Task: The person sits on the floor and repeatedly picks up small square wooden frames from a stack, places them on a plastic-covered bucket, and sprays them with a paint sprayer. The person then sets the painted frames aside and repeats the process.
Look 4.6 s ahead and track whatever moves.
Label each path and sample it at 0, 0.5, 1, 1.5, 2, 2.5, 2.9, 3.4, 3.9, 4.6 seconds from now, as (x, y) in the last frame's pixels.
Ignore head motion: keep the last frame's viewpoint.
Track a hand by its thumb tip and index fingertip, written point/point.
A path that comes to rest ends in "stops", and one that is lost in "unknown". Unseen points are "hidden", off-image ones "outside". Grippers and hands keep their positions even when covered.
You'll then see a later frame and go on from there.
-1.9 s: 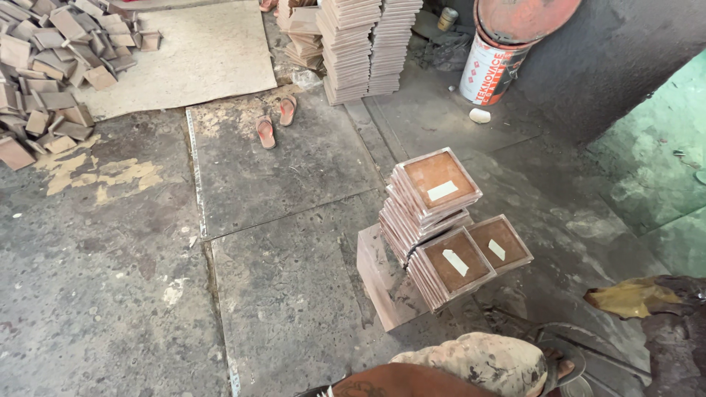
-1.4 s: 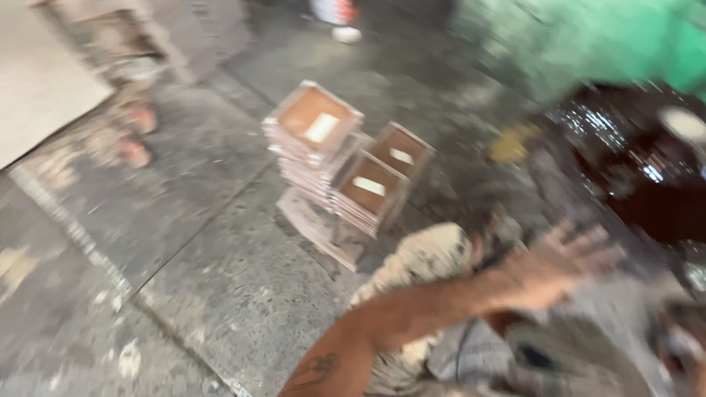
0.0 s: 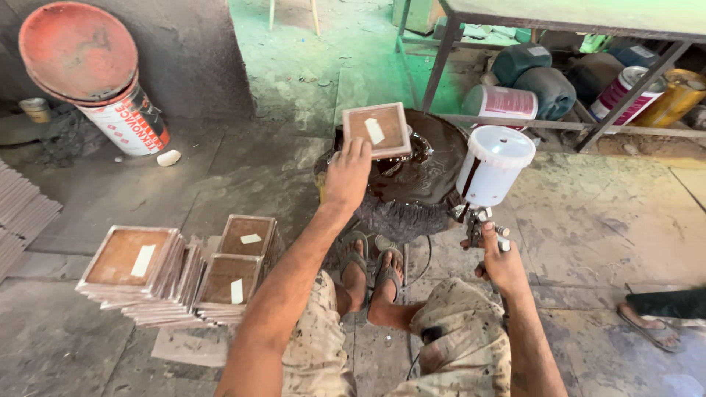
paint spray gun with white cup: (483, 198) (487, 202) (499, 201) (644, 203) (650, 171) (599, 160) (636, 172) outside outside outside
paint-coated plastic-covered bucket: (403, 176) (403, 176) (403, 176) (407, 176) (408, 179) (411, 182) (414, 186) (416, 190) (424, 185) (422, 170)
small square wooden frame: (376, 130) (391, 122) (386, 141) stops
left hand: (364, 160)/(364, 150) (365, 121)/(369, 128) (362, 149)/(347, 140) (374, 206)/(351, 181) (402, 242)/(388, 207) (439, 269)/(429, 227) (368, 192)/(357, 178) (348, 217)/(347, 192) (390, 245)/(388, 221) (390, 239)/(403, 205)
right hand: (489, 222)/(473, 236) (491, 228)/(475, 241) (508, 226)/(486, 241) (663, 219)/(614, 207) (678, 184)/(627, 214) (621, 169)/(574, 196) (647, 179)/(611, 191) outside/(666, 299) outside/(704, 272) outside/(682, 220)

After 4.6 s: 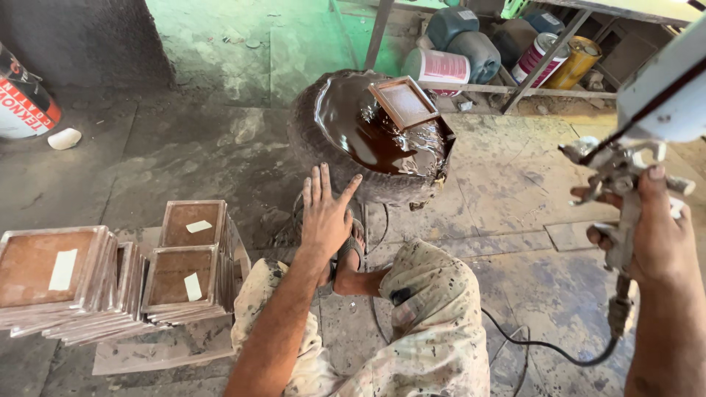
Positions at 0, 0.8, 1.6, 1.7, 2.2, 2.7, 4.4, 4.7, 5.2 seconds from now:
paint spray gun with white cup: (640, 160) (566, 83) (582, 88) (580, 79) (542, 75) (472, 129) (409, 150) (424, 155) (424, 160)
paint-coated plastic-covered bucket: (373, 138) (369, 133) (362, 133) (362, 132) (362, 135) (361, 136) (347, 143) stops
small square wooden frame: (181, 277) (181, 277) (181, 277) (181, 277) (181, 277) (181, 277) (190, 156) (294, 100) (358, 86)
left hand: (348, 211)/(358, 175) (413, 240)/(402, 196) (380, 223)/(376, 179) (383, 226)/(379, 181) (393, 232)/(389, 186) (394, 235)/(390, 192) (170, 166)/(171, 174) (259, 105)/(262, 119) (330, 81)/(326, 101)
right hand: (659, 165)/(605, 170) (582, 82)/(553, 101) (600, 88)/(563, 108) (597, 80)/(572, 98) (556, 72)/(528, 93) (481, 145)/(467, 163) (427, 176)/(426, 190) (427, 187)/(427, 211) (425, 189)/(428, 220)

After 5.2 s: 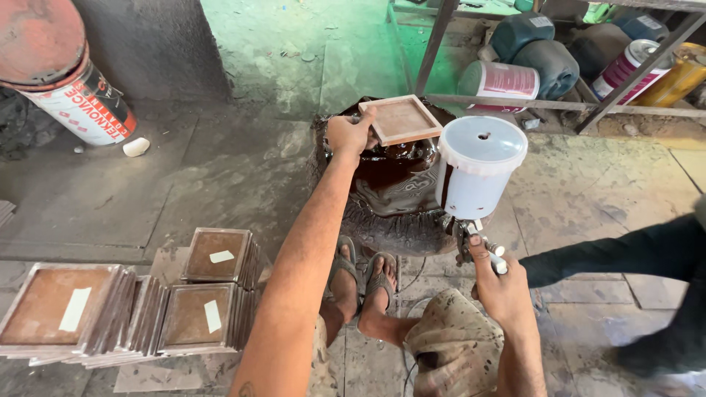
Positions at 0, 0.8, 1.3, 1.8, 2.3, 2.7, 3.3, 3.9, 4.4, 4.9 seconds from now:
paint spray gun with white cup: (477, 204) (637, 210) (687, 188) (656, 119) (587, 114) (683, 146) outside outside outside outside
paint-coated plastic-covered bucket: (388, 182) (399, 175) (394, 174) (390, 178) (390, 181) (396, 179) (400, 197) (409, 194) (412, 187) (410, 177)
small square wooden frame: (400, 120) (378, 148) stops
left hand: (374, 106)/(369, 128) (351, 198)/(331, 181) (377, 217)/(349, 198) (392, 229)/(347, 198) (416, 256)/(376, 220) (440, 287)/(432, 243) (454, 301)/(457, 283) (348, 232)/(344, 212) (391, 260)/(390, 235) (428, 280)/(431, 252)
right hand: (475, 240)/(477, 275) (650, 225)/(600, 219) outside/(656, 220) (689, 115)/(618, 137) (609, 119)/(572, 134) (695, 169)/(643, 183) outside outside outside outside

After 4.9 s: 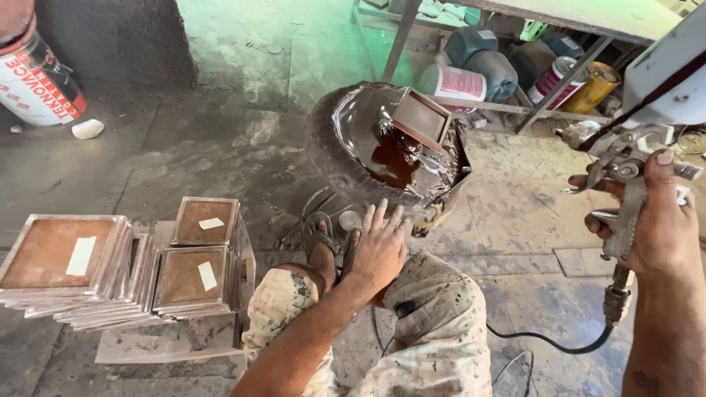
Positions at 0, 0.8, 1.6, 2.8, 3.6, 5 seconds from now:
paint spray gun with white cup: (640, 143) (671, 164) (663, 139) (462, 155) (451, 172) (448, 177)
small square wooden frame: (205, 222) (205, 222) (205, 222) (205, 222) (205, 222) (390, 99)
left hand: (402, 241)/(404, 218) (403, 234)/(397, 198) (401, 241)/(401, 199) (390, 237)/(382, 193) (235, 221)/(221, 208) (371, 104)/(375, 103)
right hand: (665, 154)/(607, 160) (697, 173)/(638, 186) (684, 152)/(633, 164) (468, 182)/(461, 203) (448, 207)/(447, 224) (447, 211)/(445, 237)

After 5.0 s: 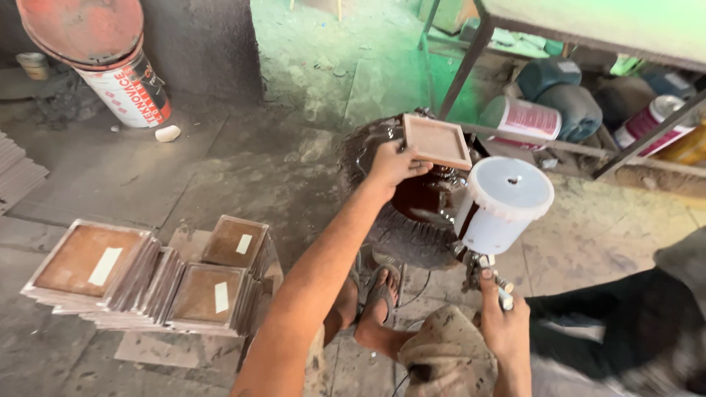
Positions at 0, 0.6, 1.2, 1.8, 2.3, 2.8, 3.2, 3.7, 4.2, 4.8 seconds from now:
paint spray gun with white cup: (493, 234) (527, 249) outside outside (637, 138) (650, 142) outside outside outside outside
paint-coated plastic-covered bucket: (414, 193) (414, 193) (424, 188) (419, 189) (418, 190) (414, 193) (415, 194) (418, 203) (423, 208) (427, 210)
left hand: (417, 143)/(422, 141) (369, 163)/(355, 147) (380, 209)/(361, 190) (412, 235)/(365, 193) (416, 244)/(379, 216) (401, 241)/(376, 210) (427, 287)/(405, 238) (430, 272)/(422, 258) (356, 227)/(353, 198) (381, 248)/(379, 237)
right hand: (487, 273)/(482, 302) (527, 287)/(509, 310) outside/(689, 289) outside/(675, 189) (665, 146)/(619, 159) (671, 152)/(631, 166) outside outside outside outside

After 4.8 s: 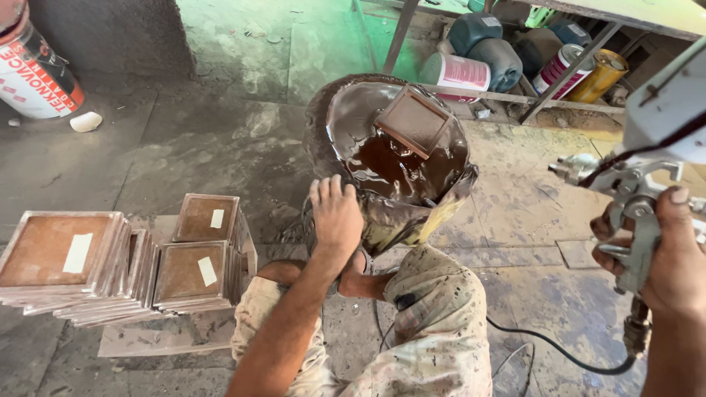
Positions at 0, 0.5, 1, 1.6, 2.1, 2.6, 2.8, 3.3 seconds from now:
paint spray gun with white cup: (645, 176) (657, 160) (691, 201) (669, 164) (566, 152) (449, 169) (453, 171) (447, 176)
paint-coated plastic-covered bucket: (388, 158) (392, 149) (389, 143) (389, 140) (388, 141) (378, 141) (378, 147) (371, 143)
left hand: (352, 198)/(348, 189) (393, 223)/(397, 205) (383, 222)/(400, 193) (398, 231)/(407, 193) (395, 218)/(396, 188) (357, 207)/(353, 183) (351, 208)/(348, 182) (228, 214)/(220, 217)
right hand: (683, 191)/(615, 199) (681, 168)/(626, 170) outside/(654, 213) (693, 177)/(634, 178) (583, 166)/(549, 168) (453, 199)/(450, 221) (450, 206)/(449, 223) (447, 202)/(445, 217)

